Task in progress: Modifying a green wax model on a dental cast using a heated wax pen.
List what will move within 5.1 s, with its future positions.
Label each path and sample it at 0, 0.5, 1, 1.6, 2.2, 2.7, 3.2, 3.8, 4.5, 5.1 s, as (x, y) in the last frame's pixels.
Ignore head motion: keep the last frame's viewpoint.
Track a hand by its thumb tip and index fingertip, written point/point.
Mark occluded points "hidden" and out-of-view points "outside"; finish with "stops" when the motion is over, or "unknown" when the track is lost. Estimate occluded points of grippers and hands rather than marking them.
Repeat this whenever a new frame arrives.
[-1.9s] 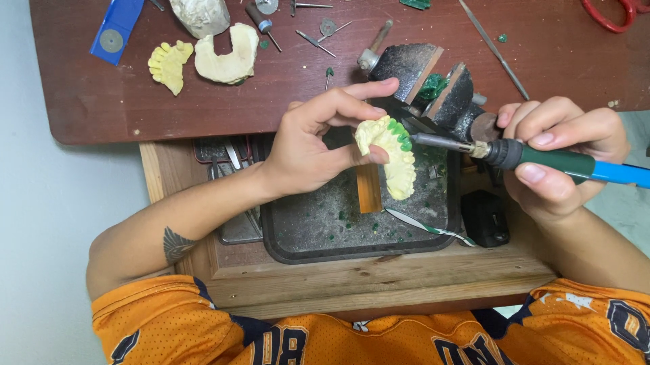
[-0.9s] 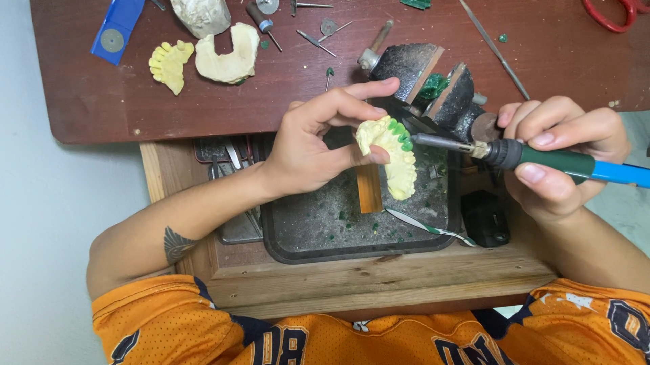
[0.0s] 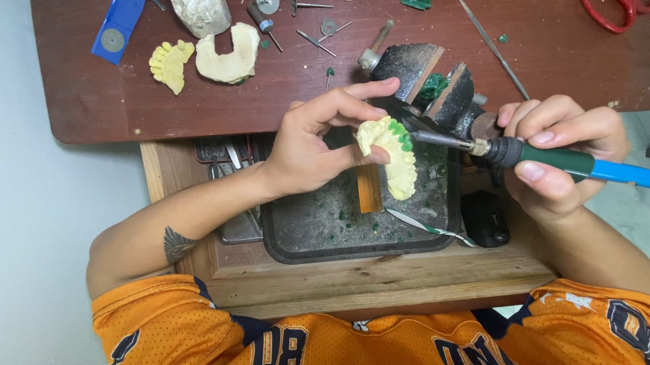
heated wax pen with green and blue handle: (533, 156) (532, 157) (531, 158) (538, 156) (563, 130) (563, 130) (563, 132) (537, 159) stops
right hand: (524, 166)/(556, 139) (524, 166)/(555, 140) (522, 168)/(552, 142) (528, 166)/(557, 140) (564, 135)/(585, 114) (568, 134)/(587, 116) (570, 134)/(587, 117) (528, 169)/(558, 142) stops

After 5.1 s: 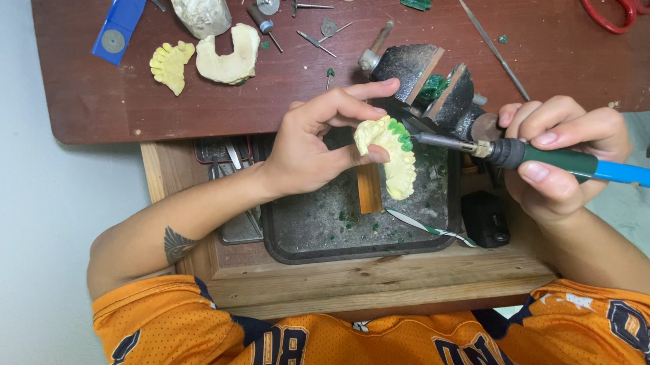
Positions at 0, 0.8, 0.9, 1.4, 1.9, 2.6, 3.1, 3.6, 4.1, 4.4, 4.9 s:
heated wax pen with green and blue handle: (536, 157) (539, 155) (539, 155) (540, 156) (561, 134) (560, 131) (559, 131) (543, 155) (533, 155) stops
right hand: (526, 167)/(557, 140) (531, 165)/(561, 141) (529, 164)/(560, 140) (531, 164)/(562, 139) (562, 140)/(584, 118) (563, 137)/(585, 117) (564, 135)/(583, 116) (533, 161)/(562, 139) (525, 165)/(554, 141) stops

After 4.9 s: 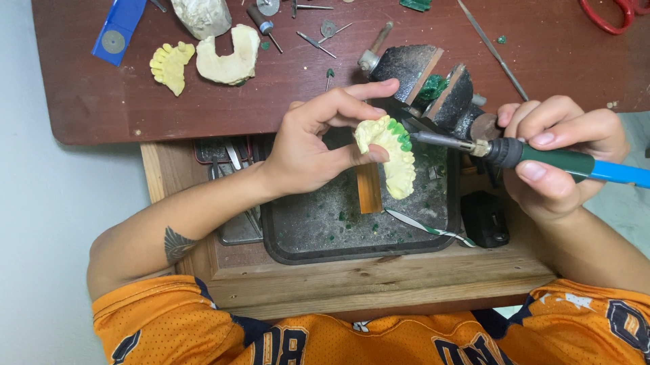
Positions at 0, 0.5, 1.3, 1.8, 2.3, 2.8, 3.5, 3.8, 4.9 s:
yellow dental cast with green wax: (393, 148) (393, 148) (393, 148) (394, 147) (394, 147) (393, 148) (394, 148) (393, 147) (376, 140)
heated wax pen with green and blue handle: (533, 156) (534, 155) (535, 155) (536, 155) (535, 153) (533, 154) (534, 155) (536, 154) (576, 133)
left hand: (382, 160)/(378, 122) (382, 160)/(378, 122) (382, 161)/(380, 122) (382, 160)/(380, 121) (381, 160)/(379, 121) (381, 160)/(379, 121) (382, 161)/(379, 122) (382, 159)/(379, 121) (368, 140)/(382, 98)
right hand: (525, 165)/(554, 142) (527, 164)/(555, 141) (526, 164)/(556, 139) (526, 162)/(558, 139) (526, 162)/(556, 138) (524, 164)/(556, 139) (524, 163)/(556, 138) (528, 161)/(558, 136) (573, 138)/(586, 108)

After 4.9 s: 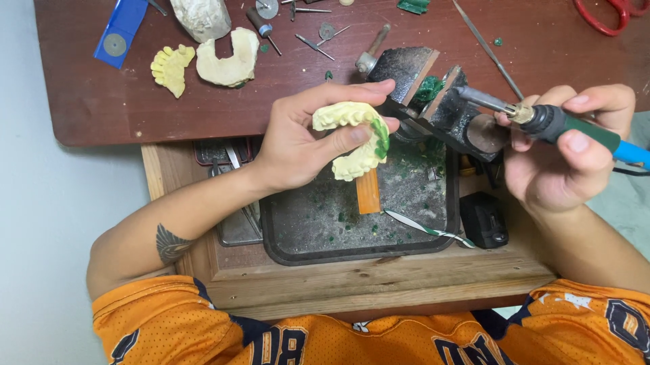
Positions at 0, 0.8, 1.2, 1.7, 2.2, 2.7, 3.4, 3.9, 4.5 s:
yellow dental cast with green wax: (373, 139) (360, 140) (360, 151) (358, 149) (366, 139) (378, 141) (374, 121) (383, 120) (389, 153)
heated wax pen with green and blue handle: (571, 131) (566, 137) (563, 141) (562, 141) (563, 141) (574, 138) (569, 131) (561, 133) (558, 131)
left hand: (365, 139)/(378, 97) (353, 137)/(366, 123) (354, 158)/(368, 136) (358, 159)/(368, 129) (359, 158)/(338, 133) (368, 150)/(374, 100) (364, 132)/(376, 71) (341, 125)/(383, 77) (382, 187)/(392, 131)
right hand: (568, 136)/(581, 106) (557, 150)/(576, 117) (552, 155)/(573, 120) (543, 158)/(569, 121) (548, 155)/(571, 120) (564, 151)/(588, 119) (556, 140)/(588, 116) (548, 139)/(580, 117) (547, 136)/(578, 114)

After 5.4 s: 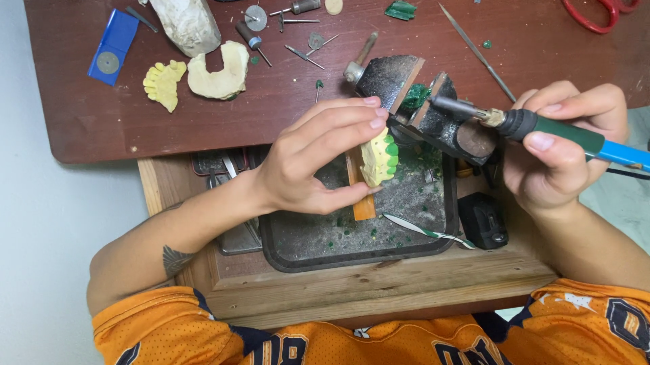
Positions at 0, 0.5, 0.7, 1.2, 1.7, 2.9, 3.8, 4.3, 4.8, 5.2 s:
yellow dental cast with green wax: (378, 158) (377, 160) (377, 159) (377, 158) (377, 157) (360, 147) (366, 141) stops
heated wax pen with green and blue handle: (545, 130) (548, 128) (548, 129) (539, 157) (518, 168) (549, 127) (549, 128) (535, 155) (516, 157) (515, 157)
left hand: (374, 179)/(382, 127) (374, 182)/(379, 129) (375, 184)/(379, 129) (376, 182)/(376, 128) (378, 181)/(376, 128) (364, 174)/(363, 130) (362, 163)/(377, 117) stops
right hand: (539, 134)/(562, 113) (542, 133)/(564, 113) (542, 134)/(561, 114) (524, 169)/(551, 139) (503, 183)/(530, 153) (545, 132)/(566, 112) (546, 135)/(570, 114) (522, 169)/(547, 139) (496, 173)/(524, 144) (495, 172)/(523, 145)

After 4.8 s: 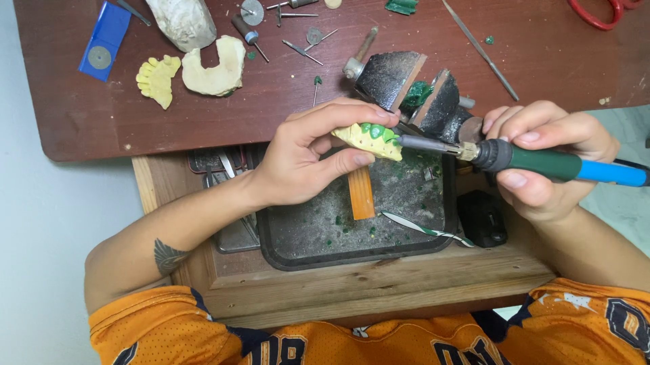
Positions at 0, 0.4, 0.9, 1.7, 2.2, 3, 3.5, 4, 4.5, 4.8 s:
heated wax pen with green and blue handle: (522, 158) (521, 158) (520, 158) (564, 141) (558, 128) (557, 126) (550, 154) (526, 154) stops
left hand: (369, 163)/(382, 118) (369, 162)/(382, 116) (368, 162)/(380, 117) (366, 166)/(375, 121) (365, 170)/(356, 115) (361, 151)/(368, 104) (360, 145)/(371, 100) stops
right hand: (501, 174)/(530, 145) (500, 173)/(530, 145) (500, 173)/(530, 146) (554, 154)/(580, 121) (555, 130)/(577, 111) (558, 132)/(577, 110) (537, 166)/(562, 135) (510, 172)/(541, 142) stops

